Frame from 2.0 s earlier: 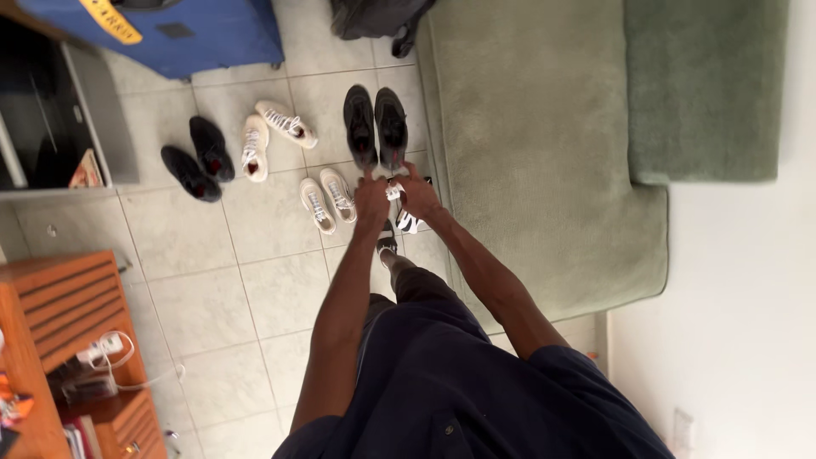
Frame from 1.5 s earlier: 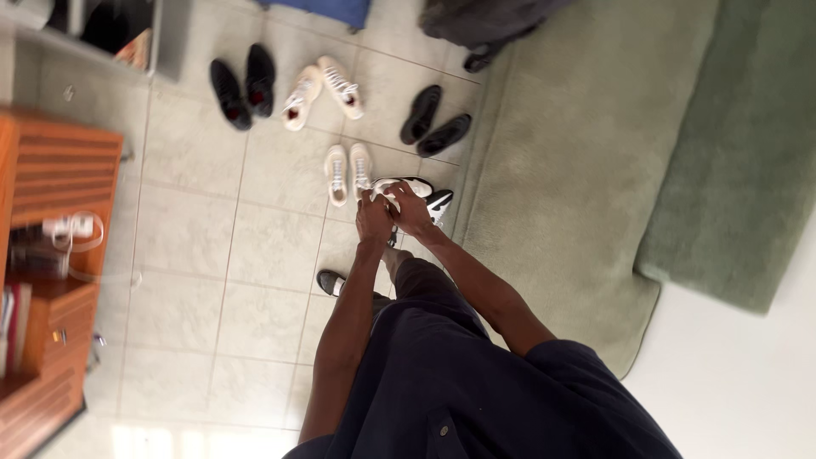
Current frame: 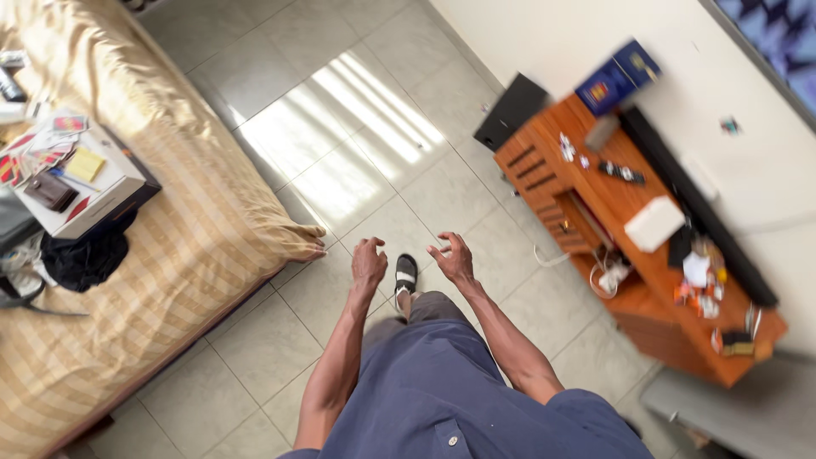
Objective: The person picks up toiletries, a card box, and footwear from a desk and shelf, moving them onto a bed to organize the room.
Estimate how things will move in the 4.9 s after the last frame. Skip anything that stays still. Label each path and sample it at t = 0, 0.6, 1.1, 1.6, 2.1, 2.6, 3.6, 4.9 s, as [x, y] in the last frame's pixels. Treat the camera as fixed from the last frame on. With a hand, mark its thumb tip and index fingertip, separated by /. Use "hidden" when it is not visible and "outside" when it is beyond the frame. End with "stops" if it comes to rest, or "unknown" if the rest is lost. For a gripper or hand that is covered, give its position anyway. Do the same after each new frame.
pair of black lace-up shoes: hidden hidden hidden outside hidden hidden outside [363, 113]
pair of cream knit sneakers: hidden hidden hidden outside hidden hidden outside [336, 170]
left hand: [381, 253]/[381, 243] [326, 141]/[321, 134] [260, 16]/[249, 15] outside outside outside outside [339, 59]/[343, 56]
right hand: [427, 247]/[439, 235] [336, 105]/[343, 90] outside outside outside outside outside [301, 96]/[312, 106]

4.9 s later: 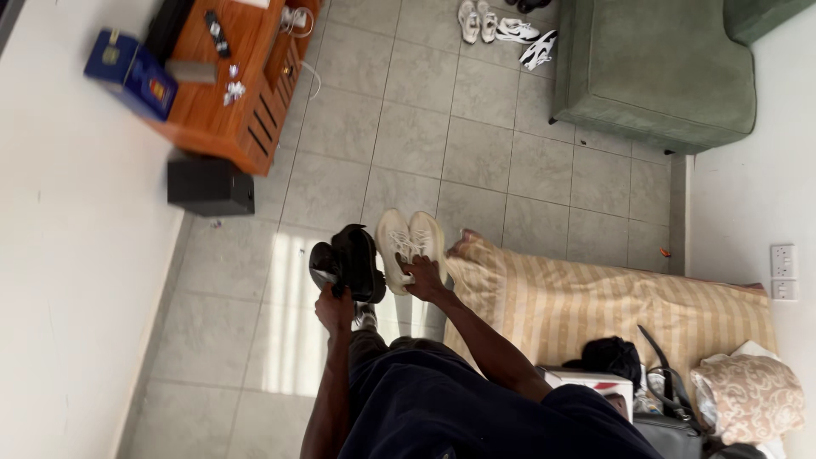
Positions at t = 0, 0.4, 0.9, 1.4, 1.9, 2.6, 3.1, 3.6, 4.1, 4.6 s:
pair of black lace-up shoes: [348, 265] [371, 191] [391, 111] [396, 58] [397, 35] [386, 18] [386, 18] [386, 18] hidden hidden
pair of cream knit sneakers: [411, 247] [435, 201] [451, 124] [451, 70] [445, 34] [423, 15] [423, 15] [423, 15] hidden hidden
left hand: [346, 286]/[338, 288] [368, 186]/[361, 190] [397, 76]/[390, 76] outside outside outside outside [411, 96]/[405, 106] [407, 198]/[403, 207] [382, 316]/[381, 322]
right hand: [402, 291]/[403, 273] [418, 219]/[423, 204] [443, 104]/[449, 91] [448, 9]/outside outside outside outside [392, 69]/[379, 68] [368, 171]/[356, 178] [341, 312]/[330, 324]

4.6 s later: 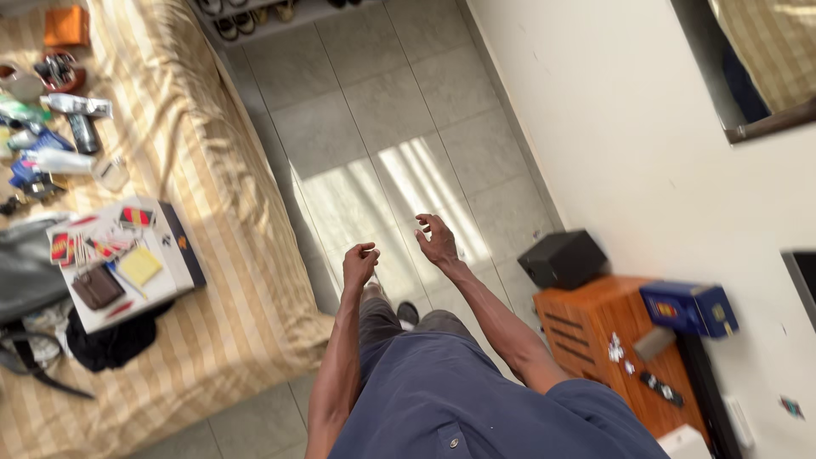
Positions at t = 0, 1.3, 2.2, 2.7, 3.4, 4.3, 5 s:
pair of pinkish-grey boat shoes: hidden outside outside outside [379, 97] [453, 292] [440, 401]
pair of beige thick-laced sneakers: hidden outside outside outside [372, 44] [395, 269] [373, 395]
left hand: [378, 250]/[374, 244] outside outside outside [410, 53]/[401, 65] [468, 258]/[475, 272] [449, 412]/[461, 419]
right hand: [416, 233]/[418, 218] outside outside outside [410, 26]/[392, 17] [441, 242]/[420, 254] [414, 412]/[396, 427]

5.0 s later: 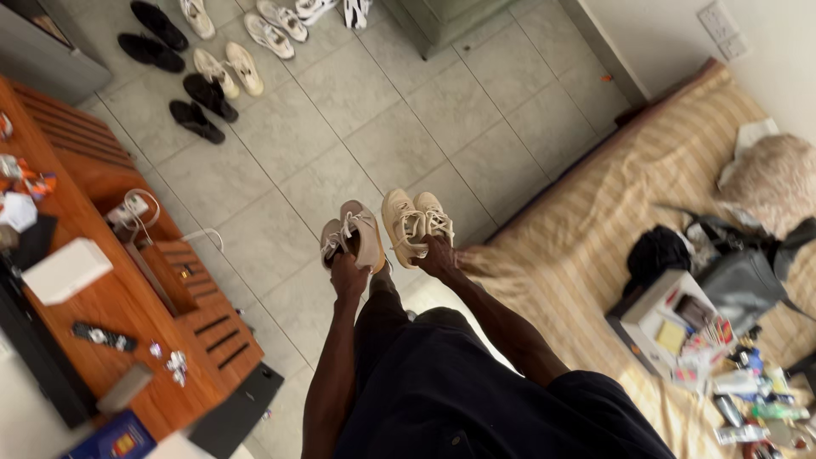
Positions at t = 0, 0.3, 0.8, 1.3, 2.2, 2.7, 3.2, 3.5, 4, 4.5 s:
pair of pinkish-grey boat shoes: [353, 238] [345, 188] [336, 124] [335, 71] stops
pair of beige thick-laced sneakers: [417, 226] [411, 177] [395, 120] [384, 67] stops
left hand: [371, 268]/[357, 263] [356, 191]/[341, 185] [336, 77]/[326, 71] [345, 44]/[341, 40] [346, 66]/[350, 58] [372, 225]/[384, 223] [375, 358]/[386, 358] [419, 415]/[428, 417] outside outside
right hand: [409, 263]/[421, 243] [393, 186]/[406, 168] [370, 74]/[382, 60] [363, 35]/[370, 14] [365, 60]/[391, 63] [386, 245]/[403, 266] [379, 399]/[382, 424] [427, 457]/outside outside outside

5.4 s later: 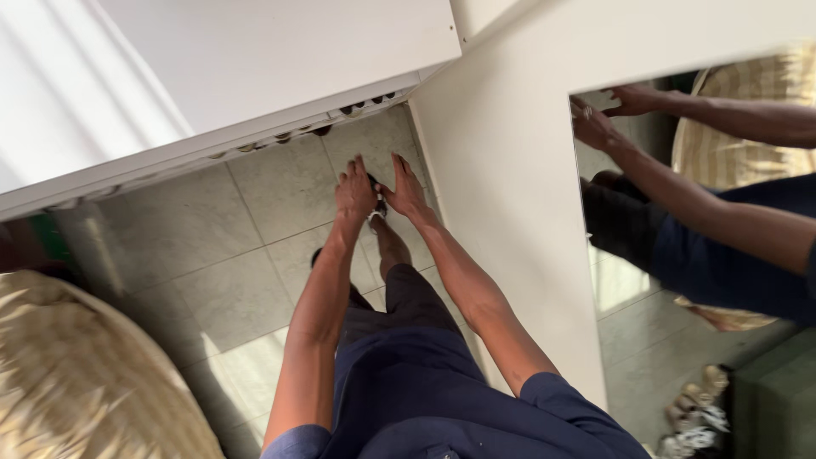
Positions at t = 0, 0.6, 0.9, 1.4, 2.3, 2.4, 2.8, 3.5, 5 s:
black and grey running sneaker: hidden hidden [359, 156] [312, 261] outside outside outside outside outside
black and grey running sneaker: hidden hidden [386, 141] [335, 237] outside outside outside outside outside
left hand: [377, 189]/[354, 155] [367, 140]/[358, 123] [374, 172]/[371, 160] [364, 287]/[361, 280] outside outside outside outside outside
right hand: [376, 189]/[393, 155] [389, 129]/[383, 112] [397, 154]/[386, 154] [373, 265]/[369, 268] outside outside outside outside outside

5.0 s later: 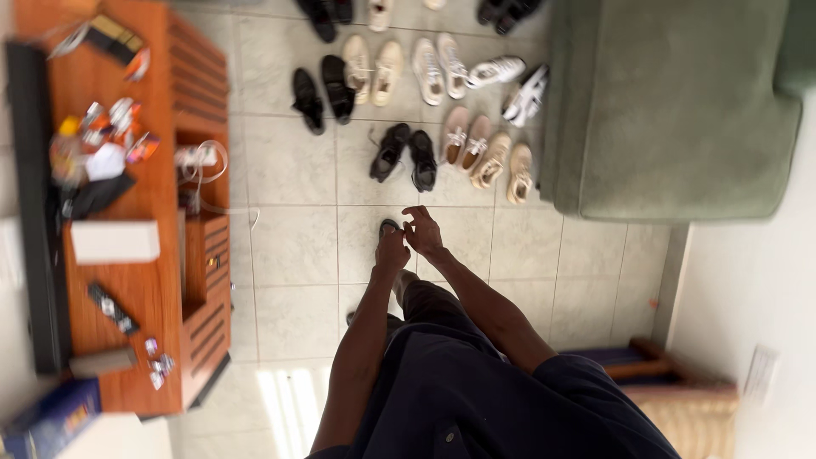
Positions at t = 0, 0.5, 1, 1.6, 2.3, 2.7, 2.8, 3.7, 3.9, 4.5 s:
left hand: [406, 247]/[405, 235] [337, 309]/[325, 296] [314, 450]/[300, 448] outside outside outside outside outside outside outside
right hand: [405, 223]/[404, 213] [322, 294]/[314, 280] [285, 457]/[268, 455] outside outside outside outside outside outside outside

